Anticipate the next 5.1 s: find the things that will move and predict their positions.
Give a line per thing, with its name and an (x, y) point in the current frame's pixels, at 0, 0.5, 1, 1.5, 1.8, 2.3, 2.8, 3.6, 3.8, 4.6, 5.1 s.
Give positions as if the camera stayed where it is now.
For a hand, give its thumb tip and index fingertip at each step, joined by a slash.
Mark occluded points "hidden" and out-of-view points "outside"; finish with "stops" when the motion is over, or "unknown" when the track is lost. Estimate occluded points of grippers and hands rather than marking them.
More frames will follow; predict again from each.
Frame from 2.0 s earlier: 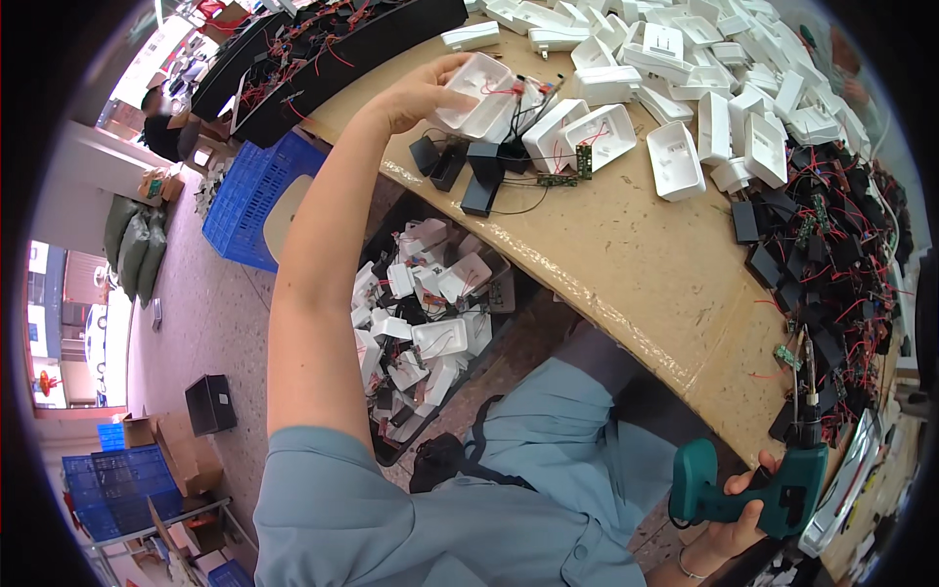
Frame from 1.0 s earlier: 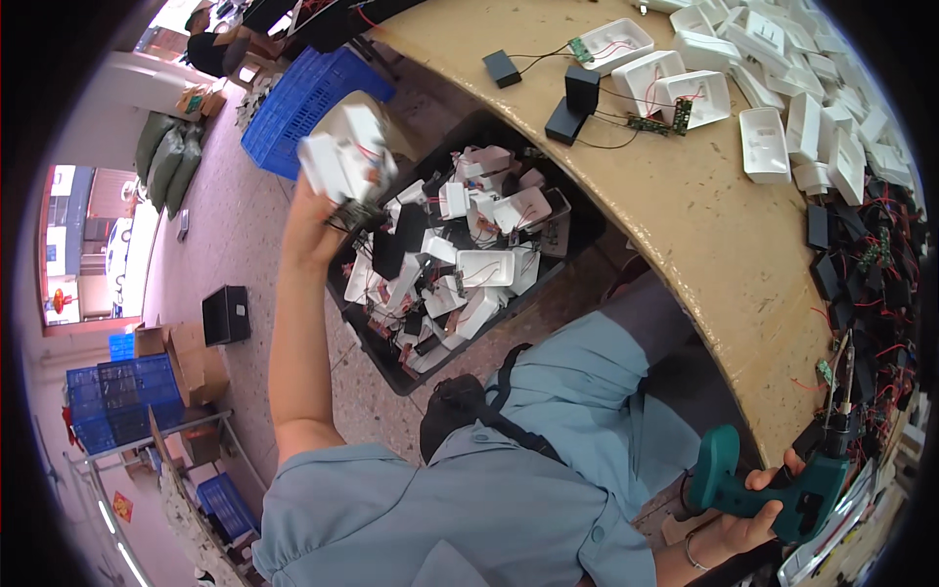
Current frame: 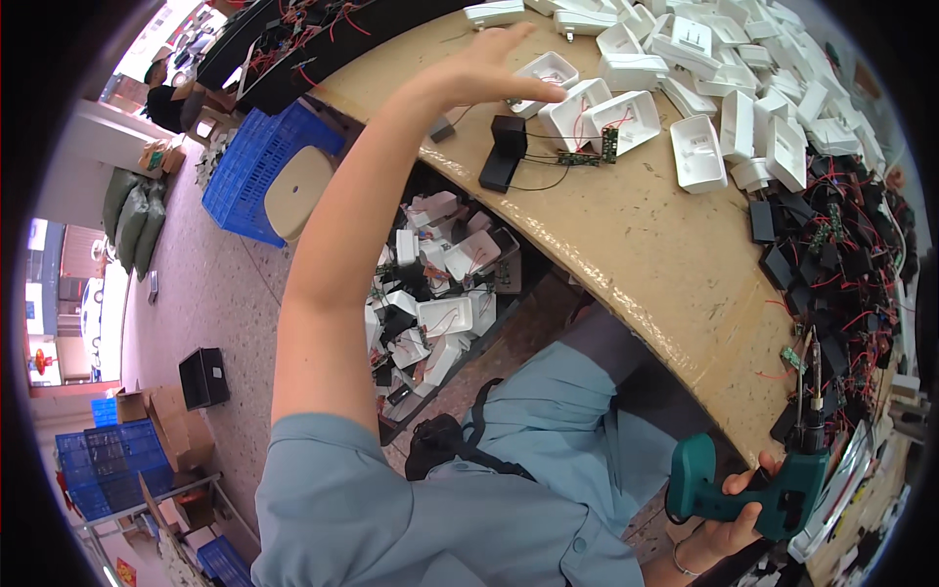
green soldering gun: (773, 492) (771, 494) (777, 506) (789, 484) (786, 479) (780, 477) (776, 481) (774, 497) (781, 495) (782, 476) (782, 465)
bunch of wired white casings: (584, 113) (597, 120) (572, 86) (246, 219) (287, 316) (313, 316) (311, 313) (316, 301) (316, 301) hidden hidden
cluster of empty white casings: (628, 47) (628, 47) (628, 47) (628, 47) (628, 47) (628, 47) (628, 47) (628, 47) (628, 47) (628, 47) (629, 83)
left hand: (550, 91)/(519, 26) (596, 119)/(578, 67) (561, 79)/(556, 52) (229, 222)/(250, 194) (277, 312)/(292, 306) (309, 329)/(307, 328) (301, 316)/(306, 313) (294, 298)/(299, 299) (280, 273)/(278, 274) outside outside/(628, 12)
right hand: (756, 509)/(785, 459) (757, 511)/(784, 465) (760, 520)/(786, 475) (770, 504)/(796, 453) (767, 496)/(790, 444) (761, 493)/(787, 442) (761, 502)/(787, 448) (761, 516)/(786, 458) (767, 516)/(789, 454) (770, 509)/(784, 451) (776, 501)/(781, 447)

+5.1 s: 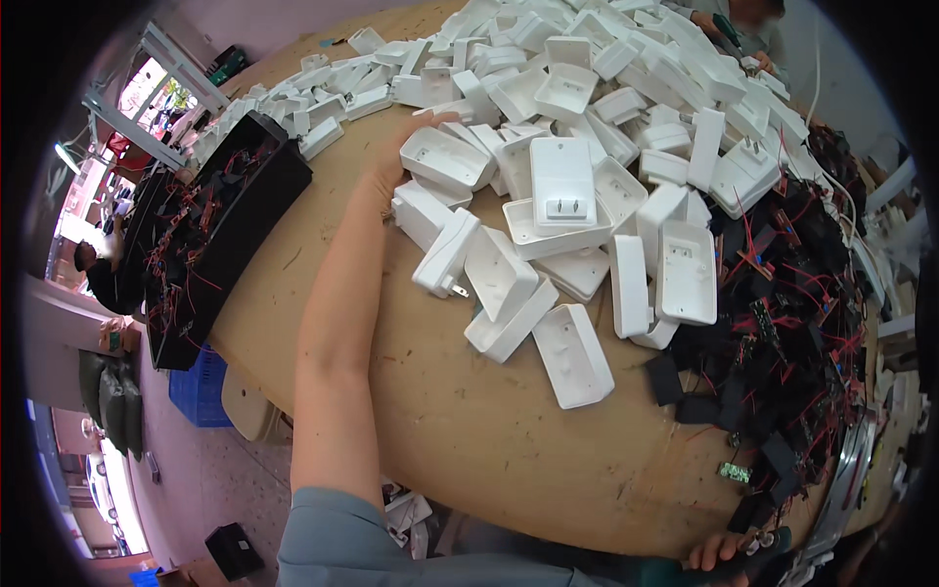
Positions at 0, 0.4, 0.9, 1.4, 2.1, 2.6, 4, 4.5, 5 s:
green soldering gun: (741, 558) (736, 555) (749, 552) outside outside outside outside outside outside
cluster of empty white casings: (477, 242) (513, 263) (533, 322) stops
white plastic casing: (572, 355) (572, 355) (627, 375) (678, 493) (669, 500) (669, 500) (669, 500) (676, 492) (679, 490)
circuit board wired to black box: (735, 473) (735, 473) (735, 473) (735, 473) (759, 432) (785, 377) (560, 520) (558, 511) (560, 511)
left hand: (426, 112)/(457, 118) (435, 135)/(451, 136) (617, 409)/(597, 363) (675, 491)/(691, 473) (710, 479)/(710, 479) (801, 351)/(811, 334) (653, 517)/(658, 519) (669, 500)/(665, 498) (669, 497)/(665, 493)
right hand: (741, 586)/(735, 547) (744, 584)/(749, 534) (743, 581)/(753, 522) outside/(760, 569) outside/(752, 586) outside/(753, 582) outside/(726, 586) outside outside/(687, 579)

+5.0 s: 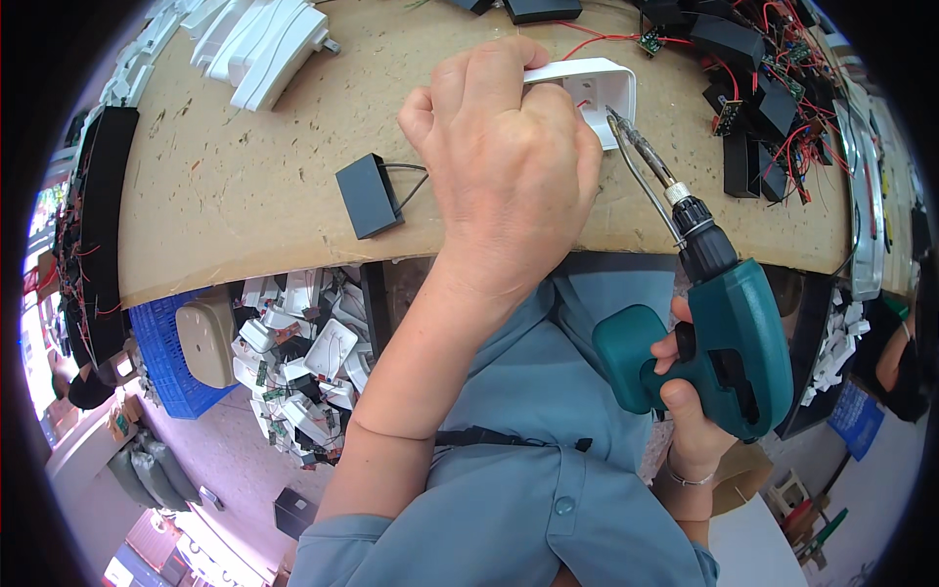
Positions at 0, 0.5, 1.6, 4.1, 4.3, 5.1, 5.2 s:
green soldering gun: (725, 348) (725, 333) (728, 321) (751, 360) (759, 373) (782, 365) (782, 363)
circuit board wired to black box: (373, 195) (374, 197) (382, 199) hidden hidden (523, 208) (524, 207)
left hand: (566, 123)/(551, 114) (565, 130)/(549, 122) (565, 133)/(551, 135) unknown
right hand: (663, 390)/(704, 304) (662, 378)/(706, 293) (667, 365)/(702, 296) (691, 406)/(735, 309) (704, 420)/(745, 314) (751, 413)/(774, 304) (752, 410)/(774, 302)

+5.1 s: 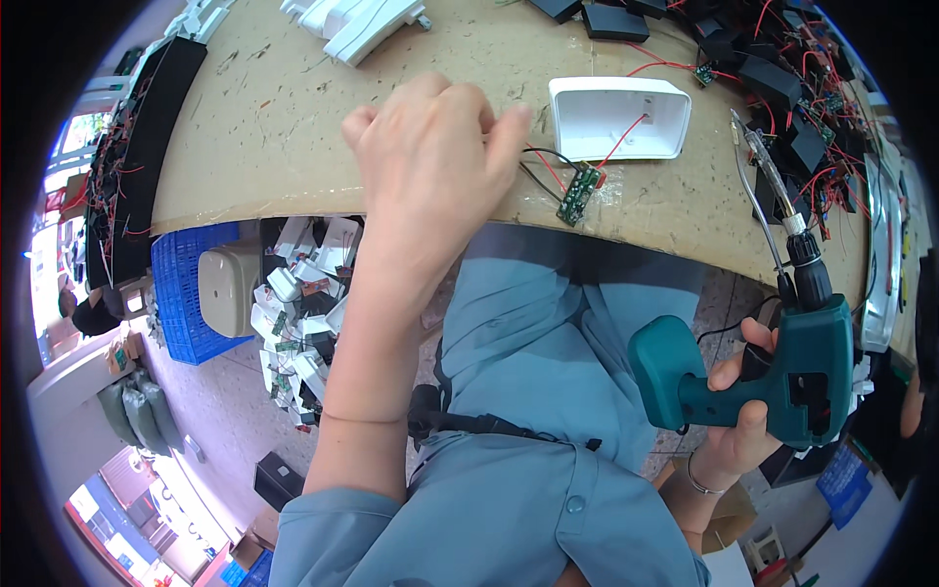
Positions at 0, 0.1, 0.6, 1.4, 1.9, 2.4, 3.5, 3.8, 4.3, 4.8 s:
green soldering gun: (789, 374) (790, 372) (778, 282) (745, 211) (739, 206) (734, 199) (776, 237) (787, 323) (784, 341) (766, 356)
circuit board wired to black box: (578, 192) (578, 193) (584, 196) (574, 193) (577, 198) (556, 176) (610, 195) (605, 197) (608, 198) (618, 197)
left hand: (510, 115)/(476, 122) (530, 123)/(481, 129) (537, 143)/(509, 150) (520, 145)/(511, 154) (507, 137)/(489, 137) (518, 138)/(515, 132) (633, 123)/(625, 114) (611, 120)/(605, 114) (615, 120)/(611, 119) (627, 114)/(624, 109)
right hand: (758, 412)/(787, 321) (759, 409)/(787, 319) (802, 322)/(765, 218) (785, 224)/(716, 149) (775, 210)/(714, 147) (770, 202)/(706, 147) (802, 252)/(738, 163) (788, 367)/(767, 265) (774, 391)/(762, 289) (735, 401)/(750, 316)

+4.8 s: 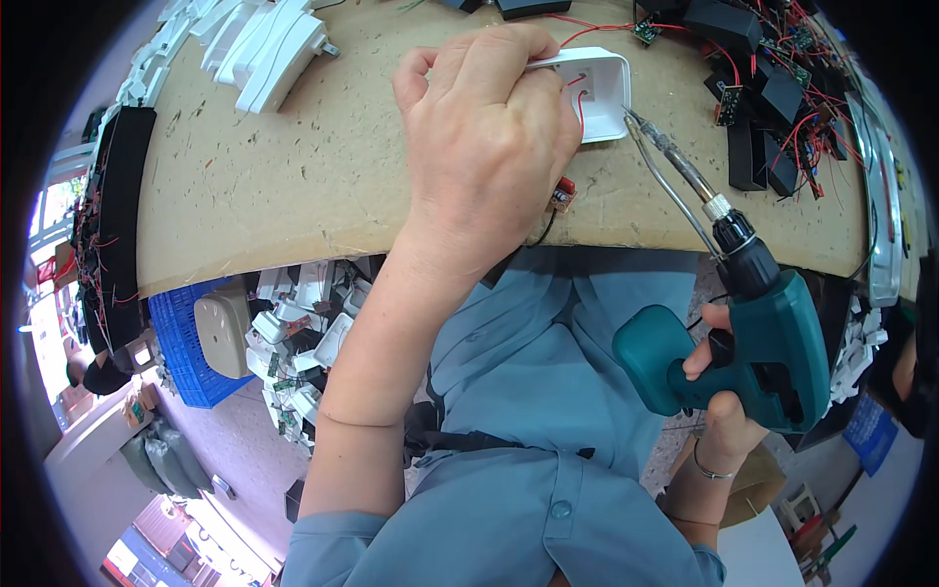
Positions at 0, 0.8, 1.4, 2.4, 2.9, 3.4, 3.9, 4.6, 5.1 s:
green soldering gun: (760, 349) (748, 326) (745, 300) (747, 309) (753, 336) (757, 363) (780, 375) (786, 368) (789, 365)
white plastic casing: (577, 95) (579, 94) (577, 91) (588, 95) (586, 94) (586, 91) (432, 123) (210, 126) (192, 133)
circuit board wired to black box: (560, 195) (571, 197) (570, 196) (579, 201) (578, 201) (579, 200) (464, 245) (194, 224) (180, 230)
white plastic casing: hidden hidden hidden hidden hidden (285, 62) (285, 62) (285, 62) (317, 61)
left hand: (555, 98)/(548, 92) (569, 89)/(568, 74) (566, 76)/(561, 69) (557, 109)/(550, 99) (540, 103)/(536, 96) (562, 99)/(552, 88) (390, 143)/(381, 131) (185, 123)/(191, 121) (337, 102)/(321, 108)
right hand: (724, 411)/(739, 301) (698, 373)/(723, 282) (688, 351)/(721, 264) (680, 355)/(728, 272) unknown

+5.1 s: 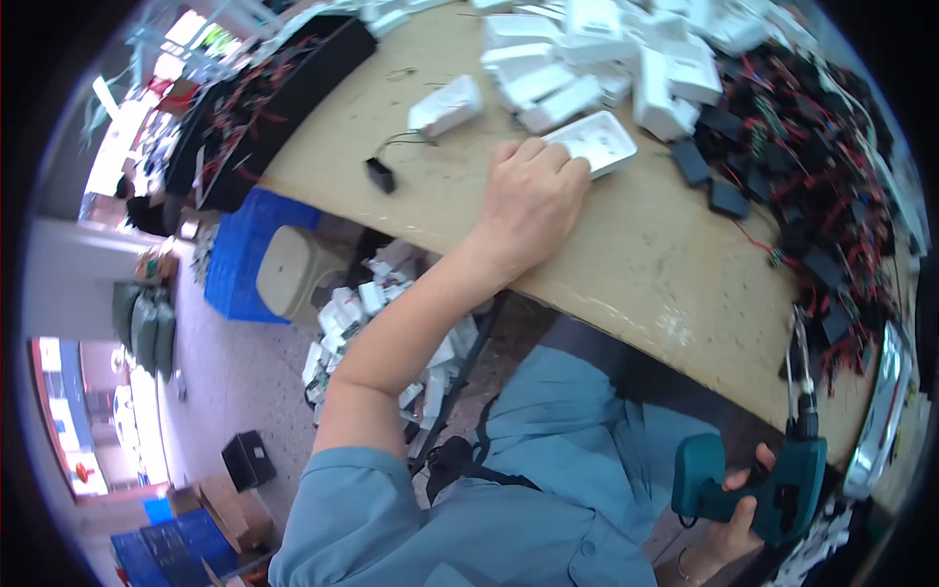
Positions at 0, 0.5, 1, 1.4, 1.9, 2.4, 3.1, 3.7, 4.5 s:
green soldering gun: (773, 492) (779, 512) (782, 530) (786, 519) (784, 504) (784, 485) (788, 477) stops
white plastic casing: (590, 148) (743, 303) (747, 309) stops
circuit board wired to black box: hidden hidden hidden (842, 185) (577, 224) (577, 224) (616, 228) stops
circuit board wired to black box: hidden hidden hidden hidden (713, 246) (713, 246) (674, 189) (654, 170) (605, 163)
left hand: (585, 187)/(574, 183) (713, 330)/(726, 324) (821, 277)/(831, 245) (847, 141)/(849, 149) (565, 237)/(603, 202) (664, 238)/(696, 247) (667, 170)/(670, 160) (658, 148)/(674, 137) (580, 98)/(599, 88)
right hand: (751, 500)/(784, 456) (756, 518)/(800, 481) (763, 538)/(797, 501) (769, 530)/(799, 493) (767, 519)/(798, 473) (767, 512)/(789, 445) (772, 505)/(789, 437) stops

